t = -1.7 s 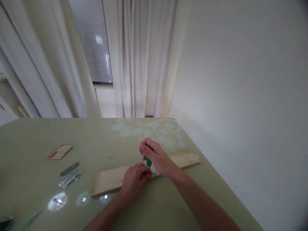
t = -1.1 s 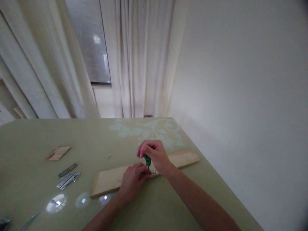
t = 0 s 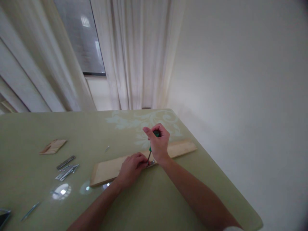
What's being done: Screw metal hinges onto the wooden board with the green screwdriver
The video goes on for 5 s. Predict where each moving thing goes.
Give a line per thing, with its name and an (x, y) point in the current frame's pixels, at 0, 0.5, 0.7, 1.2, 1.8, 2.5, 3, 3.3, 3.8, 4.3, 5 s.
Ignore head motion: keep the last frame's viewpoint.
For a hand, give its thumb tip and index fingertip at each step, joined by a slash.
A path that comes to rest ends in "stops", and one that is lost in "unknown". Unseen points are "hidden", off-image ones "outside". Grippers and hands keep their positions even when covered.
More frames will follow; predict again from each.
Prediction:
green screwdriver: (153, 144) (151, 144) (157, 139) (166, 136) (171, 135) (171, 133) (163, 136) (162, 139) (159, 142) (157, 149) (155, 147)
long wooden board: (144, 161) (144, 161) (144, 161) (144, 157) (144, 154) (145, 153) (146, 158) (146, 160) stops
metal hinge: (151, 164) (150, 164) (150, 163) (147, 159) (146, 155) (146, 155) (147, 160) stops
left hand: (146, 163)/(149, 166) (146, 163)/(147, 162) (143, 171)/(147, 156) (141, 165)/(142, 155) (138, 160)/(139, 156) (141, 159)/(140, 156) (144, 166)/(142, 157) (142, 168)/(142, 158) (155, 161)/(153, 165) stops
right hand: (143, 127)/(151, 134) (148, 124)/(142, 136) (160, 115)/(154, 127) (175, 109)/(166, 122) (183, 107)/(172, 122) (179, 110)/(169, 122) (166, 112)/(163, 126) (161, 115)/(160, 128) (156, 120)/(157, 133) (151, 135)/(153, 145) (152, 131)/(150, 138)

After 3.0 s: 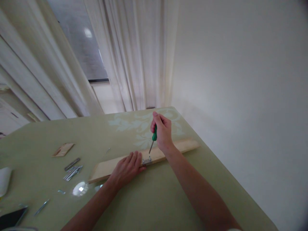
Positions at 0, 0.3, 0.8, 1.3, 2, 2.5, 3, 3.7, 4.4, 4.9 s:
green screwdriver: (154, 137) (153, 140) (151, 143) (146, 151) (145, 149) (145, 151) (148, 146) (143, 149) (146, 156) (150, 154)
left hand: (144, 167)/(142, 157) (142, 169)/(142, 159) (153, 162)/(152, 166) stops
right hand: (155, 112)/(155, 126) (150, 115)/(151, 129) (146, 121)/(149, 134) (140, 136)/(143, 146) (141, 132)/(141, 139) (134, 140)/(142, 149) (134, 156)/(147, 155) (132, 147)/(142, 151) (143, 157)/(148, 157) (152, 157)/(152, 152)

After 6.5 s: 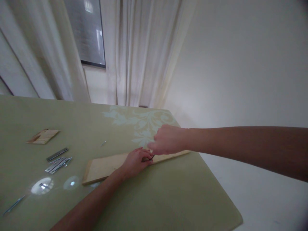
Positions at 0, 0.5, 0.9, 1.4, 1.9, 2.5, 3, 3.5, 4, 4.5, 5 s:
green screwdriver: (154, 156) (158, 147) (154, 158) (153, 158) (156, 152) (158, 151) (159, 150) (156, 147) (154, 155) (156, 152) (160, 151)
left hand: (151, 161)/(152, 163) (152, 162)/(153, 163) (152, 162)/(152, 163) (151, 161)/(152, 162) (152, 162)/(152, 163) (152, 161)/(152, 164) (152, 161)/(152, 165) (150, 166)/(154, 158) (150, 166)/(153, 157) (151, 164)/(149, 163) (153, 161)/(153, 164)
right hand: (156, 151)/(159, 149) (149, 139)/(160, 141) (156, 155)/(161, 153) (157, 154)/(162, 153) (157, 150)/(164, 148) (159, 153)/(166, 151) (153, 147)/(160, 144) (146, 141)/(154, 143) (159, 151)/(160, 150) (159, 151)/(163, 149) (158, 151)/(166, 147)

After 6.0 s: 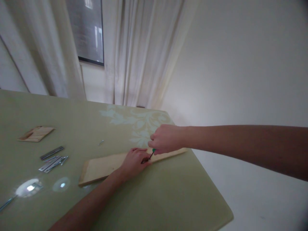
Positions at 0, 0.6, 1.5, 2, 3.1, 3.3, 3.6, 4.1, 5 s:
green screwdriver: (154, 151) (154, 153) (155, 153) (159, 150) (158, 150) (155, 153) (152, 156) (154, 150) (156, 141)
right hand: (153, 152)/(157, 146) (157, 152)/(161, 149) (155, 149)/(161, 147) (155, 148)/(162, 145) (153, 149)/(161, 144) (157, 151)/(163, 148) (153, 153)/(156, 151) (159, 158)/(164, 159) (146, 144)/(152, 136)

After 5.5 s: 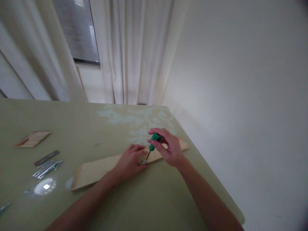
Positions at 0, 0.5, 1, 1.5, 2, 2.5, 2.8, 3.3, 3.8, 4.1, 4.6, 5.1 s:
green screwdriver: (154, 143) (152, 138) (155, 140) (155, 141) (154, 141) (153, 142) (153, 143) (154, 144) (151, 149) (153, 143) (152, 148) (153, 146)
left hand: (146, 167)/(148, 155) (148, 160)/(146, 164) (148, 161)/(148, 162) (148, 160)/(148, 162) (147, 161)/(147, 162) (147, 162)/(146, 163) (148, 161)/(146, 163) (148, 162)/(146, 163) (147, 160)/(146, 163) (147, 159)/(146, 162) (143, 159)/(144, 162) (145, 161)/(143, 164)
right hand: (153, 144)/(151, 130) (147, 140)/(146, 127) (146, 140)/(148, 130) (146, 142)/(150, 138) (147, 140)/(151, 138) (146, 141)/(150, 138) (147, 142)/(149, 139) (149, 139)/(151, 139) (149, 143)/(149, 143) (148, 140)/(151, 139) (147, 147)/(148, 145) (150, 148)/(149, 147)

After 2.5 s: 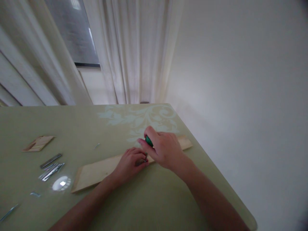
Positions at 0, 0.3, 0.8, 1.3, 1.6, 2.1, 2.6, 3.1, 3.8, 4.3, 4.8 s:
green screwdriver: (149, 142) (149, 144) (149, 145) (146, 151) (149, 144) (147, 150) (147, 147) (147, 153) stops
right hand: (141, 142)/(146, 139) (141, 144)/(145, 139) (144, 140)/(147, 140) (144, 145)/(144, 144) (143, 141)/(146, 140) (141, 149)/(143, 147) (144, 150)/(143, 149) (142, 156)/(142, 154) (142, 152)/(143, 151) (142, 152)/(143, 150) (139, 150)/(145, 148)

